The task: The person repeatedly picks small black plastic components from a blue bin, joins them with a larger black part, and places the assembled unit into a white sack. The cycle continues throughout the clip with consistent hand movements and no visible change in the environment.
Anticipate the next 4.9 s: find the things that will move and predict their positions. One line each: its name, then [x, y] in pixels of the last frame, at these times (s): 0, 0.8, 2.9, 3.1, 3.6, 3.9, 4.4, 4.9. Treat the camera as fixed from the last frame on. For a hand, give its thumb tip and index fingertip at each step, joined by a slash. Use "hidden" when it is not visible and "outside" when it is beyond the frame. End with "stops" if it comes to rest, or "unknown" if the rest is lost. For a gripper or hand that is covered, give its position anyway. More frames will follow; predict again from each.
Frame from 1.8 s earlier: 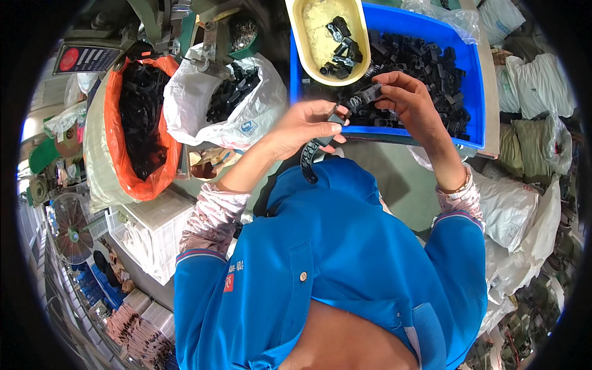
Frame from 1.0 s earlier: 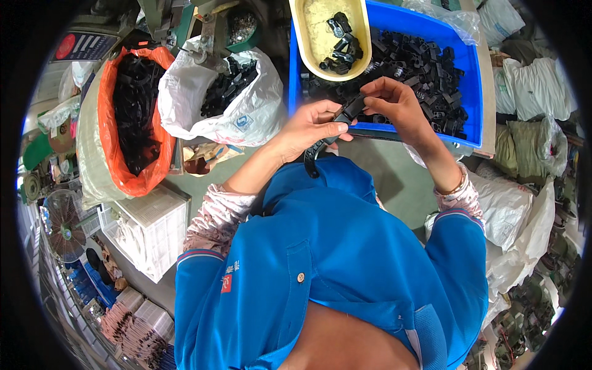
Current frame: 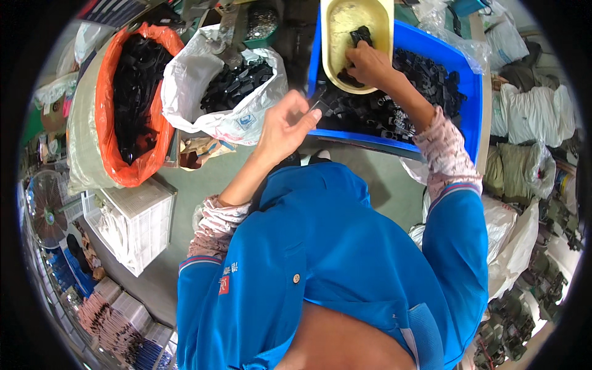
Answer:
curved black lever handle: [313, 105] [229, 83] [203, 53] [201, 73] hidden hidden hidden hidden
black housing with spring: [322, 95] [237, 72] hidden hidden hidden hidden hidden hidden
black hinge bracket: hidden [258, 66] [276, 41] [270, 52] hidden hidden hidden hidden
curved black lever handle: hidden hidden hidden hidden hidden [118, 91] [187, 105] [246, 88]
left hand: [319, 114]/[304, 120] [239, 91]/[221, 96] [206, 61]/[202, 56] [205, 76]/[198, 62] [141, 60]/[129, 66] [125, 86]/[120, 85] [172, 96]/[183, 82] [265, 83]/[266, 78]
right hand: [351, 66]/[352, 56] [262, 47]/[263, 61] [266, 29]/[266, 23] [272, 32]/[271, 26] [285, 33]/[282, 27] [261, 28]/[257, 28] [212, 40]/[220, 45] [427, 71]/[438, 74]

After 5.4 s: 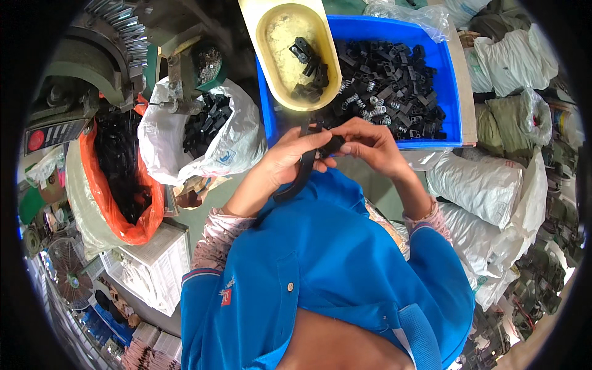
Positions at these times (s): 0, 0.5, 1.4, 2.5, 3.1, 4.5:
curved black lever handle: [304, 168] [300, 167] [286, 138] [249, 121] [261, 121] [274, 173]
small black plastic block: [333, 144] [322, 124] [300, 128] [262, 108] hidden hidden
small metal coil spring: hidden hidden [310, 126] [264, 106] hidden hidden
left hand: [325, 132]/[333, 139] [310, 136]/[309, 126] [307, 138]/[302, 121] [270, 112]/[263, 106] [277, 111]/[275, 110] [279, 149]/[290, 133]
right hand: [343, 150]/[334, 134] [359, 109]/[356, 107] [318, 124]/[316, 123] [292, 86]/[291, 83] [305, 83]/[297, 102] [278, 92]/[288, 100]

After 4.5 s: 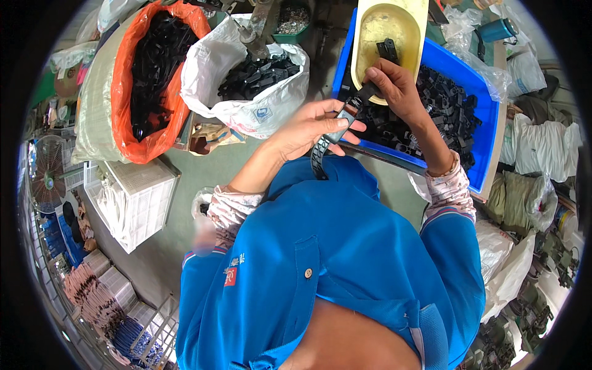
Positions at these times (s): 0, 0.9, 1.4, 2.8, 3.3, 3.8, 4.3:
curved black lever handle: [327, 141] [336, 111] [311, 103] [237, 59] [235, 35] [236, 40] [230, 42]
black rectangular housing: [364, 93] [354, 100] [326, 91] [247, 50] hidden hidden hidden
black hinge bracket: hidden hidden [386, 49] [265, 46] [265, 26] [279, 31] [307, 40]
left hand: [346, 120]/[356, 113] [349, 116]/[336, 97] [316, 106]/[300, 112] [239, 66]/[243, 43] [235, 40]/[236, 26] [228, 49]/[228, 39] [231, 47]/[232, 38]
right hand: [366, 72]/[366, 84] [375, 99]/[360, 96] [385, 55]/[387, 49] [268, 55]/[263, 40] [261, 34]/[261, 21] [290, 21]/[287, 20] [309, 19]/[311, 16]

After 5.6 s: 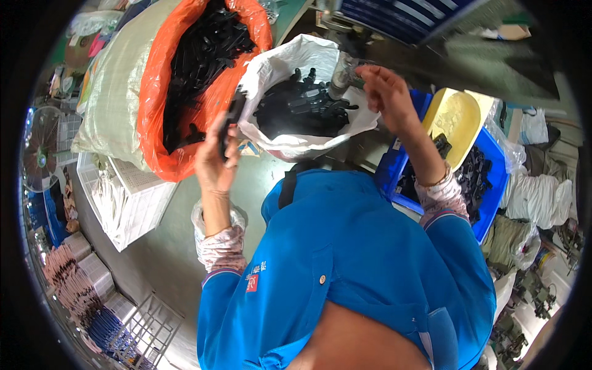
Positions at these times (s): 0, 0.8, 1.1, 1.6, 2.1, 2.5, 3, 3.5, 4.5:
curved black lever handle: [230, 122] [420, 177] [474, 177] [475, 166] [456, 178] [424, 161] [396, 153] [380, 146] [381, 181]
small black plastic block: hidden hidden hidden hidden [471, 185] [447, 163] [411, 160] [406, 155] hidden
small metal coil spring: hidden hidden hidden [466, 198] [474, 197] [455, 172] [417, 167] [419, 162] [422, 152]
black rectangular housing: hidden hidden hidden hidden hidden hidden [425, 161] [414, 155] [434, 152]
left hand: [212, 138]/[225, 114] [427, 196]/[425, 190] [472, 196]/[469, 186] [465, 181]/[464, 170] [473, 179]/[470, 177] [445, 157]/[444, 153] [416, 158]/[412, 153] [399, 155]/[397, 151] [400, 172]/[400, 157]
right hand: [365, 76]/[353, 74] [458, 196]/[462, 191] [455, 194]/[456, 192] [467, 203]/[469, 198] [471, 203]/[476, 199] [453, 181]/[459, 177] [415, 177]/[422, 147] [419, 162]/[414, 146] [450, 153]/[444, 145]

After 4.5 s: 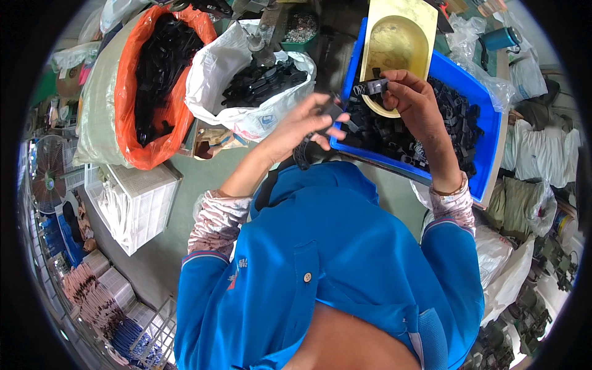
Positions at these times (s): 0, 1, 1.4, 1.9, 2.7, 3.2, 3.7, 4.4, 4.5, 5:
curved black lever handle: [314, 129] [338, 143] [345, 128] [295, 99] [254, 71] [240, 48] [244, 49] [239, 55] [234, 65] hidden
black rectangular housing: [374, 87] [366, 121] [362, 121] [308, 89] [266, 60] [252, 39] hidden hidden hidden hidden
black hinge bracket: hidden hidden hidden [376, 76] [290, 56] [269, 42] [281, 44] [325, 47] [325, 47] hidden
left hand: [329, 114]/[336, 102] [355, 136]/[362, 120] [345, 134]/[336, 132] [302, 107]/[289, 108] [258, 82]/[245, 80] [241, 58]/[240, 41] [241, 56]/[237, 49] [237, 67]/[231, 55] [231, 72]/[224, 57] [162, 127]/[158, 121]
right hand: [392, 84]/[384, 78] [373, 123]/[374, 117] [377, 108]/[372, 104] [388, 70]/[379, 61] [294, 68]/[291, 52] [264, 56]/[265, 38] [292, 47]/[288, 35] [327, 36]/[326, 27] [326, 36]/[326, 27] [303, 29]/[298, 29]

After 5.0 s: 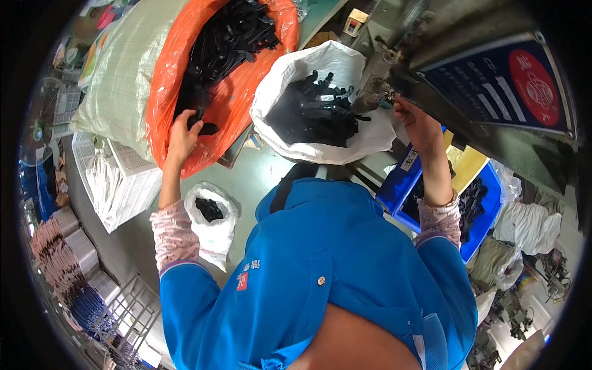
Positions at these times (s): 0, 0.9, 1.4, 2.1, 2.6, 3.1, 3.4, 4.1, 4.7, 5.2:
curved black lever handle: [200, 124] [301, 151] [258, 138] [393, 171] [393, 239] [416, 233] [429, 221] [427, 216] [428, 209] [416, 186]
small black plastic block: hidden hidden hidden hidden [413, 240] [430, 226] [446, 214] [444, 210] [438, 213] [429, 187]
small metal coil spring: hidden hidden hidden hidden hidden [441, 217] [446, 226] [444, 221] [443, 216] [432, 187]
left hand: [199, 122]/[195, 112] [302, 163]/[296, 135] [243, 169]/[193, 115] [383, 178]/[409, 133] [417, 234]/[415, 227] [435, 226]/[437, 217] [445, 220]/[448, 214] [443, 218]/[447, 207] [434, 221]/[442, 208] [430, 192]/[430, 184]
right hand: [405, 96]/[398, 92] [371, 84]/[372, 81] [368, 83]/[366, 82] [425, 200]/[431, 200] [419, 243]/[428, 238] [442, 224]/[444, 218] [453, 230]/[449, 226] [435, 217]/[438, 211] [446, 224]/[448, 215] [435, 206]/[435, 191]

